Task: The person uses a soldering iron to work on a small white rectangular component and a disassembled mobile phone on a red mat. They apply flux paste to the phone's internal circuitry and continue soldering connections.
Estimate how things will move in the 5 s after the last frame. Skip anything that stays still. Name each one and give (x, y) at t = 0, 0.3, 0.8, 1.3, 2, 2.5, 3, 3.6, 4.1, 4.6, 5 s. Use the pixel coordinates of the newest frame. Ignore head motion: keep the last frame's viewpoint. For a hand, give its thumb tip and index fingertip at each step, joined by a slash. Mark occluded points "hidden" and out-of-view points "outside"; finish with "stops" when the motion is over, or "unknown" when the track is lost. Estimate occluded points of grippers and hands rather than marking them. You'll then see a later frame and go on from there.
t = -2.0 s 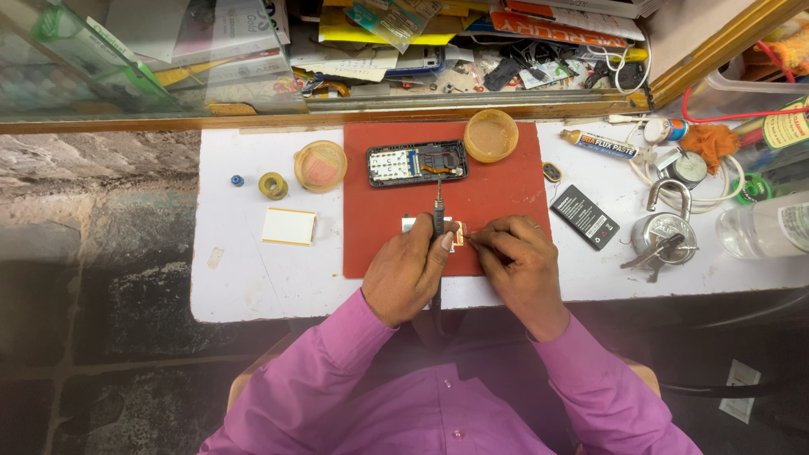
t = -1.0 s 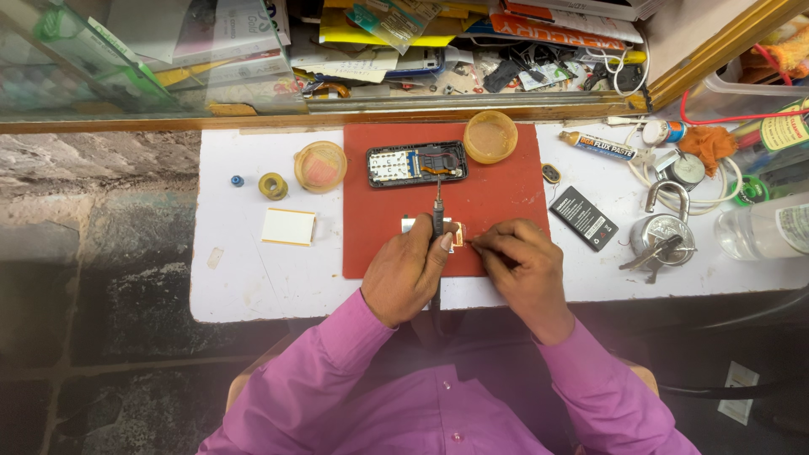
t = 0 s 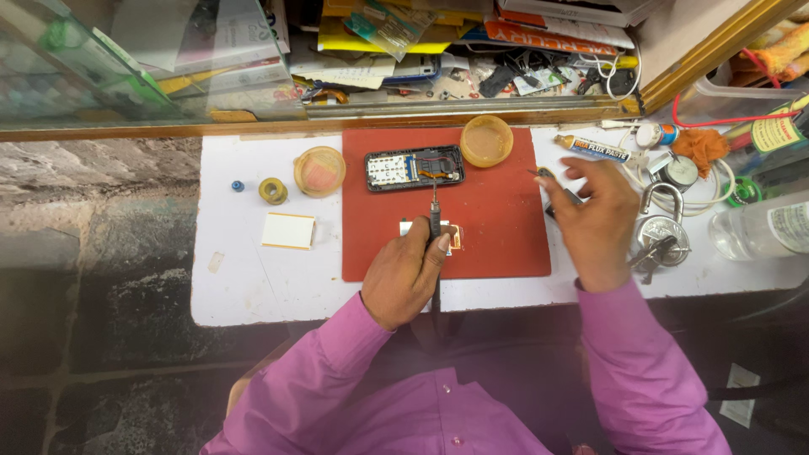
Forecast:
black soldering iron: (435, 231) (477, 230) (558, 286) (576, 255) (527, 259) stops
left hand: (444, 235)/(438, 241) (468, 212)/(482, 226) (526, 296)/(518, 299) (453, 267)/(457, 234) (451, 259)/(455, 233) (446, 255)/(455, 233) stops
right hand: (545, 182)/(560, 171) (470, 429)/(475, 407) (610, 319)/(575, 277) (578, 255)/(565, 242) (504, 255)/(507, 238) stops

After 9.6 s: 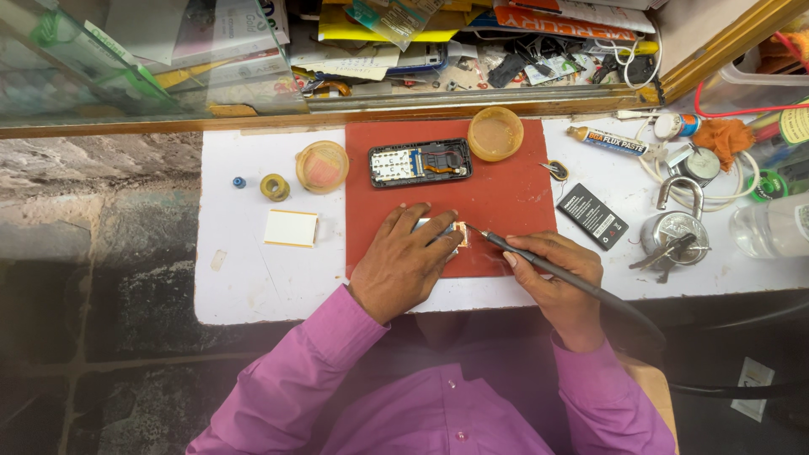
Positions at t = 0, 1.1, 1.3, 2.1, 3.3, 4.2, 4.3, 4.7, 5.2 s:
black soldering iron: (528, 257) (532, 269) (533, 272) (587, 279) (619, 280) (615, 282) (591, 262) (566, 238) (577, 250)
small LCD screen with orange flex cable: (437, 233) (437, 233) (437, 232) (445, 221) (407, 232) (410, 233) (410, 233) (399, 190) (390, 188)
disassembled black mobile phone: (420, 163) (420, 163) (420, 163) (420, 163) (433, 167) (505, 240) (505, 242) (496, 240) (453, 242)
left hand: (449, 255)/(458, 231) (448, 254)/(459, 227) (448, 254)/(459, 227) (437, 227)/(449, 214) (429, 204)/(415, 154) (417, 257)/(418, 209) (414, 253)/(418, 211) (395, 206)/(404, 170) (430, 267)/(424, 216)
right hand: (509, 254)/(512, 237) (512, 269)/(514, 250) (513, 271)/(514, 254) (579, 286)/(579, 269) (630, 288)/(621, 269) (601, 271)/(601, 247) (556, 261)/(570, 238) (510, 267)/(543, 224) (572, 253)/(568, 217)

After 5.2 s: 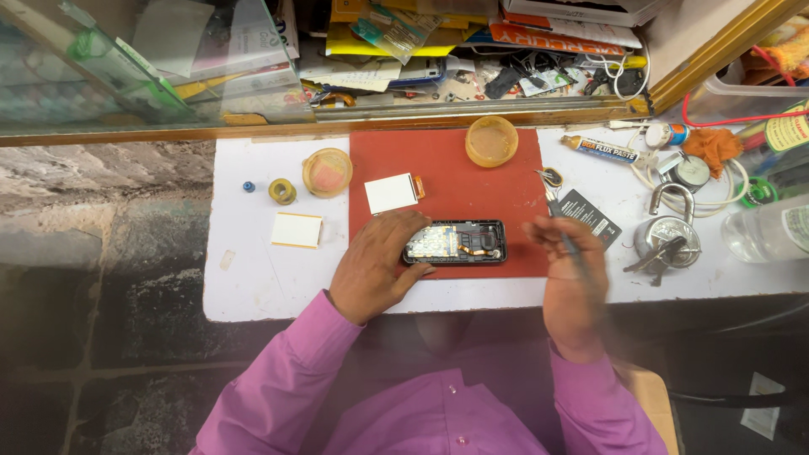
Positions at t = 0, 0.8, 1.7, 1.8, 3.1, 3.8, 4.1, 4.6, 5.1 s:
black soldering iron: (573, 250) (549, 241) (539, 225) stops
flux paste tube: (600, 149) (600, 149) (600, 149) (600, 149) (600, 149) (600, 149) (600, 149) (602, 147) (616, 142)
small thin applicator stick: (544, 174) (544, 174) (544, 174) (544, 174) (546, 176) (556, 211) hidden hidden hidden
left hand: (431, 268)/(426, 218) (554, 241)/(556, 259) (446, 276)/(435, 251) (432, 270)/(421, 239) (422, 275)/(416, 230) stops
right hand: (567, 251)/(563, 218) (586, 283)/(557, 255) (557, 252)/(562, 234) (557, 253)/(563, 236) (548, 179)/(553, 172) (572, 209)/(569, 203) (525, 250)/(526, 234) (589, 162)/(597, 145) (606, 155)/(615, 129)

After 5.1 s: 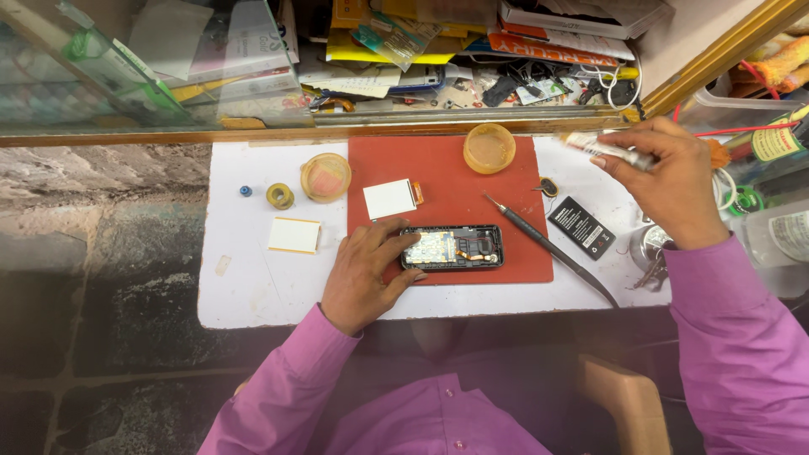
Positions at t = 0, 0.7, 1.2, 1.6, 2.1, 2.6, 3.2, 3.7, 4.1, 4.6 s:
flux paste tube: (607, 150) (570, 162) (571, 163) (572, 162) (569, 159) (602, 141) (611, 151) stops
round yellow plastic container: (489, 149) (489, 149) (489, 149) (491, 147) (466, 144) stops
small thin applicator stick: hidden hidden hidden hidden hidden hidden hidden (547, 189) (541, 165) (535, 162)
left hand: (421, 278)/(416, 238) (421, 277)/(416, 237) (426, 268)/(415, 229) (473, 180)/(478, 152) (449, 169)/(450, 155) (437, 260)/(442, 247) (486, 432)/(499, 420) (421, 268)/(414, 244) (423, 274)/(418, 238) (424, 274)/(418, 237)
right hand: (597, 163)/(605, 139) (591, 156)/(585, 149) (591, 157)/(586, 151) (588, 158)/(586, 150) (581, 153)/(581, 144) (618, 143)/(618, 131) (549, 199)/(546, 185) (548, 188)/(555, 181) (548, 168)/(548, 159) (544, 165)/(543, 159)

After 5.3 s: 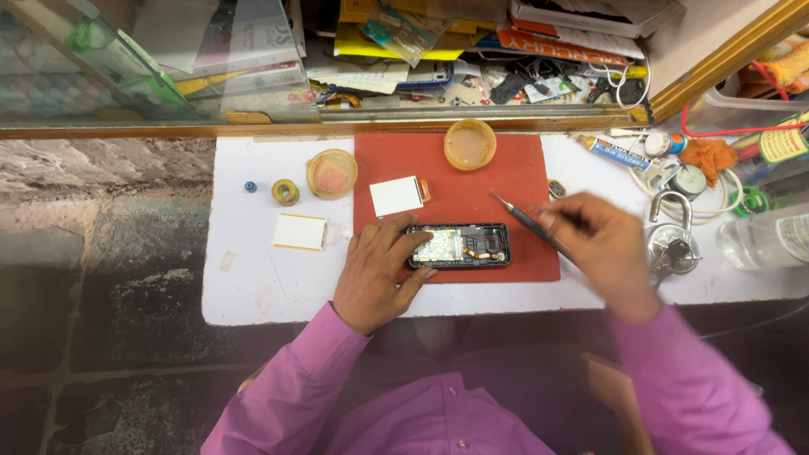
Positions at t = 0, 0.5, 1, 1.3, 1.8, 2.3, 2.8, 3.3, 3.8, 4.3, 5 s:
small thin applicator stick: (503, 206) (470, 246) (466, 242) hidden hidden hidden hidden hidden hidden hidden hidden
right hand: (547, 221)/(544, 210) (484, 251)/(479, 241) (478, 252)/(473, 240) (475, 260)/(468, 243) (480, 260)/(475, 247) (482, 259)/(464, 239) (479, 259)/(459, 237) (478, 268)/(459, 251) (490, 269)/(482, 246) (477, 273)/(474, 265) (468, 282)/(463, 268)

